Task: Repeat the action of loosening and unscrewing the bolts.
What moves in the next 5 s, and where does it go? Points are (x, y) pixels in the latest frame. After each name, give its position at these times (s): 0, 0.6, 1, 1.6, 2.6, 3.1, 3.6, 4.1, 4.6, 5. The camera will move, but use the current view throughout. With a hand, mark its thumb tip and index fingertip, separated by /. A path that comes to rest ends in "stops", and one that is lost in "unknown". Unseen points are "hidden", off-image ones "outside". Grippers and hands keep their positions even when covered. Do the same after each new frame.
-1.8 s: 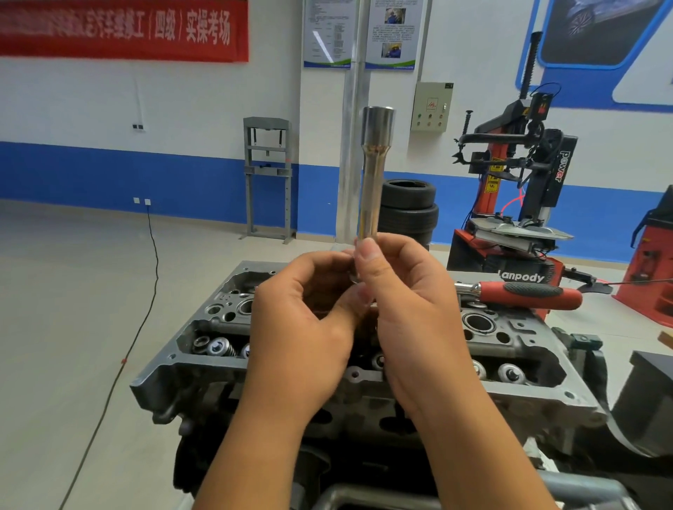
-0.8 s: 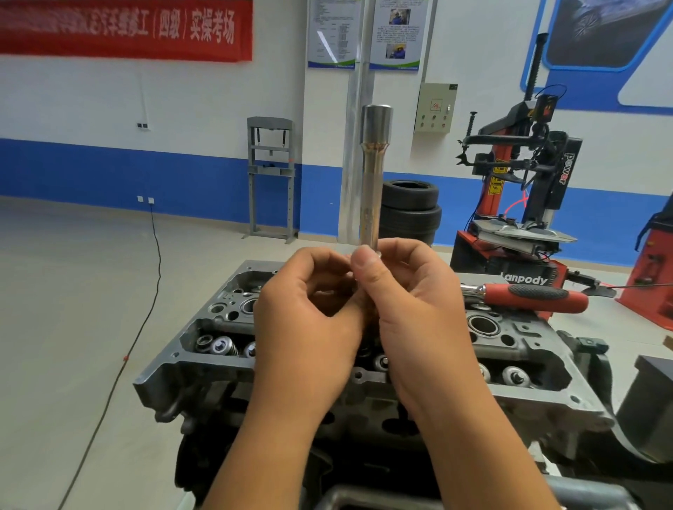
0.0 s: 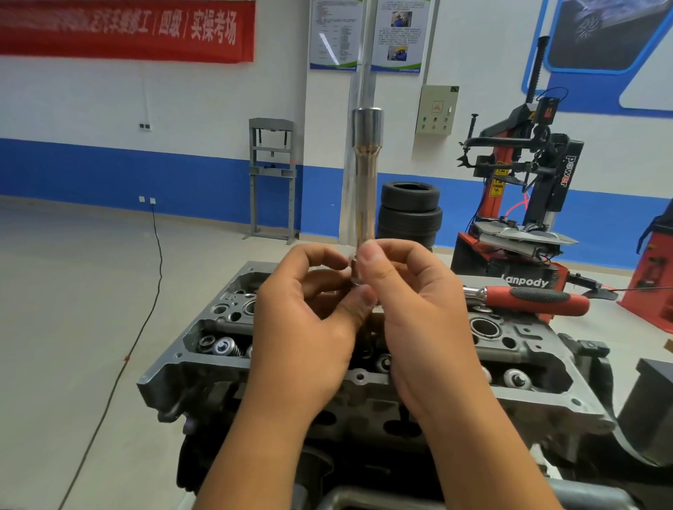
chrome socket extension bar with bit: (365, 196) (379, 195) (383, 194) (383, 195) (371, 192) (373, 192) (381, 192) (383, 191) (390, 190) (390, 190)
left hand: (370, 287)/(359, 264) (370, 289)/(365, 274) (365, 291)/(356, 273) (371, 281)/(377, 259) (376, 288)/(375, 261) (364, 279)/(374, 260) (376, 276)/(379, 267) (382, 292)/(366, 278) (380, 305)/(378, 274) (383, 302)/(376, 274)
right hand: (362, 248)/(356, 256) (355, 256)/(355, 261) (354, 255)/(359, 263) (376, 246)/(352, 255) (366, 251)/(357, 251) (365, 251)/(360, 256) (366, 253)/(364, 257) (360, 252)/(362, 258) (363, 250)/(360, 260) (355, 255)/(365, 256)

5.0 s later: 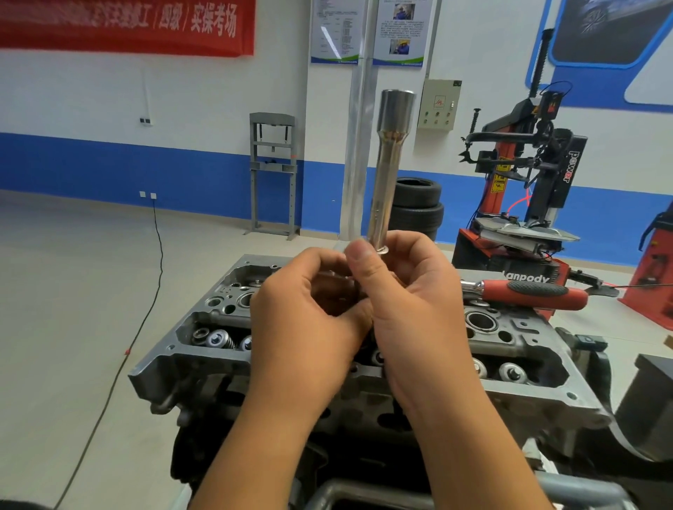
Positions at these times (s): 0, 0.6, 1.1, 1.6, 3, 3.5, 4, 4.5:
chrome socket extension bar with bit: (385, 180) (370, 182) (367, 183) (372, 179) (389, 178) (385, 177) (379, 179) (364, 177)
left hand: (378, 295)/(370, 266) (370, 287)/(369, 254) (357, 272)/(366, 253) (372, 277)/(369, 262) (371, 279)/(370, 264) (374, 276)/(373, 261) (365, 268)/(377, 250) (367, 273)/(386, 259)
right hand: (348, 246)/(359, 248) (368, 240)/(347, 249) (367, 236)/(348, 254) (363, 238)/(351, 251) (354, 244)/(360, 251) (368, 236)/(357, 249) (380, 234)/(350, 251) (381, 229)/(359, 248)

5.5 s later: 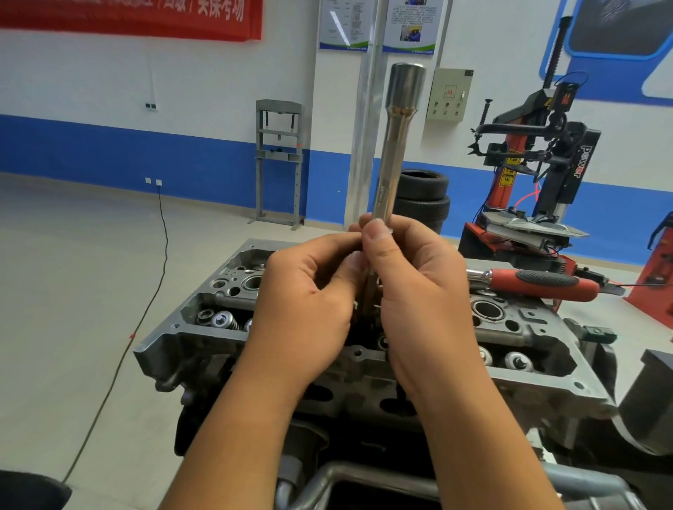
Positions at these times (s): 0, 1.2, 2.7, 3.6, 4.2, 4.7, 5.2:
left hand: (365, 251)/(384, 234) (373, 262)/(386, 237) (376, 266)/(379, 242) (381, 263)/(376, 252) (371, 257)/(379, 239) (373, 263)/(376, 239) (381, 270)/(375, 249)
right hand: (367, 225)/(355, 231) (368, 222)/(362, 231) (375, 216)/(364, 230) (369, 220)/(369, 229) (387, 217)/(362, 234) (383, 219)/(361, 231) (376, 219)/(368, 226)

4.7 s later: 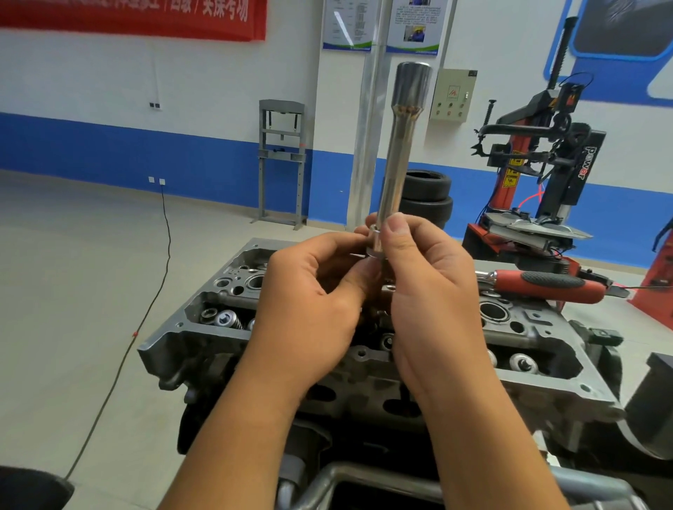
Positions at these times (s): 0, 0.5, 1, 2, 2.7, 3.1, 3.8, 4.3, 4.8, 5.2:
chrome socket extension bar with bit: (397, 157) (400, 155) (393, 156) (394, 155) (388, 157) (391, 157) (387, 155) (405, 156) (393, 156) (366, 155)
left hand: (377, 263)/(381, 239) (385, 270)/(379, 249) (385, 280)/(384, 247) (378, 264)/(378, 247) (369, 260)/(379, 240) (368, 260)/(381, 239) (381, 264)/(377, 248) (375, 264)/(375, 251) (370, 259)/(377, 244) (383, 261)/(376, 245)
right hand: (387, 219)/(365, 231) (381, 218)/(372, 225) (368, 221)/(376, 226) (368, 221)/(373, 228) (381, 219)/(361, 231) (383, 220)/(363, 233) (367, 220)/(371, 231) (361, 226)/(374, 230) (377, 218)/(377, 232) (365, 221)/(373, 243)

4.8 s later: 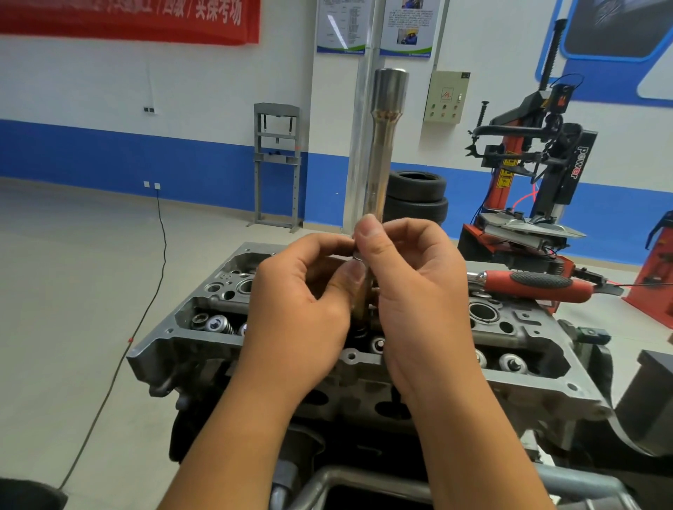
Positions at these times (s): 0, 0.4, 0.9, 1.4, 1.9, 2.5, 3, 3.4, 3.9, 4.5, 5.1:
chrome socket extension bar with bit: (380, 160) (352, 159) (365, 160) (367, 160) (376, 160) (377, 160) (372, 159) (374, 160) (386, 159) (374, 160) (370, 162)
left hand: (360, 262)/(367, 247) (372, 264)/(365, 248) (369, 285)/(369, 254) (369, 285)/(375, 257) (368, 281)/(375, 254) (372, 286)/(374, 257) (369, 282)/(376, 253) (369, 279)/(368, 255) (369, 284)/(374, 254) (365, 274)/(386, 258) (357, 277)/(382, 261)
right hand: (364, 222)/(366, 235) (353, 224)/(361, 246) (344, 232)/(364, 235) (348, 231)/(357, 231) (350, 233)/(359, 230) (350, 231)/(361, 233) (352, 229)/(357, 234) (353, 229)/(364, 231) (346, 232)/(362, 235) (365, 223)/(353, 239) (368, 222)/(353, 240)

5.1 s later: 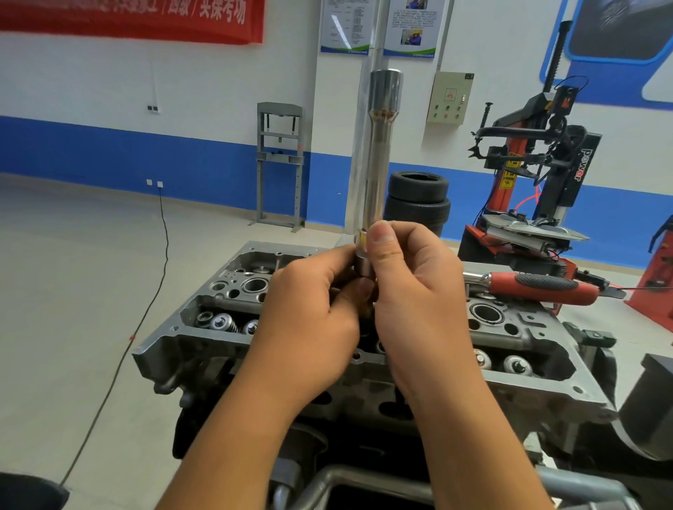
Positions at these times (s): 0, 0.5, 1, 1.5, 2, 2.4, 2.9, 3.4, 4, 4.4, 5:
chrome socket extension bar with bit: (376, 162) (386, 161) (384, 161) (397, 160) (388, 161) (396, 161) (393, 160) (397, 160) (360, 163) (367, 167) (373, 166)
left hand: (362, 277)/(387, 261) (375, 280)/(383, 255) (378, 280)/(382, 256) (377, 286)/(383, 261) (377, 281)/(383, 259) (379, 287)/(379, 263) (380, 282)/(381, 260) (382, 297)/(378, 274) (381, 295)/(384, 287) (378, 300)/(379, 289) (374, 311)/(366, 320)
right hand: (374, 223)/(359, 240) (367, 220)/(355, 241) (363, 222)/(359, 239) (361, 228)/(359, 239) (363, 223)/(360, 236) (363, 227)/(360, 237) (366, 225)/(363, 235) (362, 224)/(356, 240) (357, 220)/(369, 231) (363, 224)/(371, 222) (348, 227)/(370, 231)

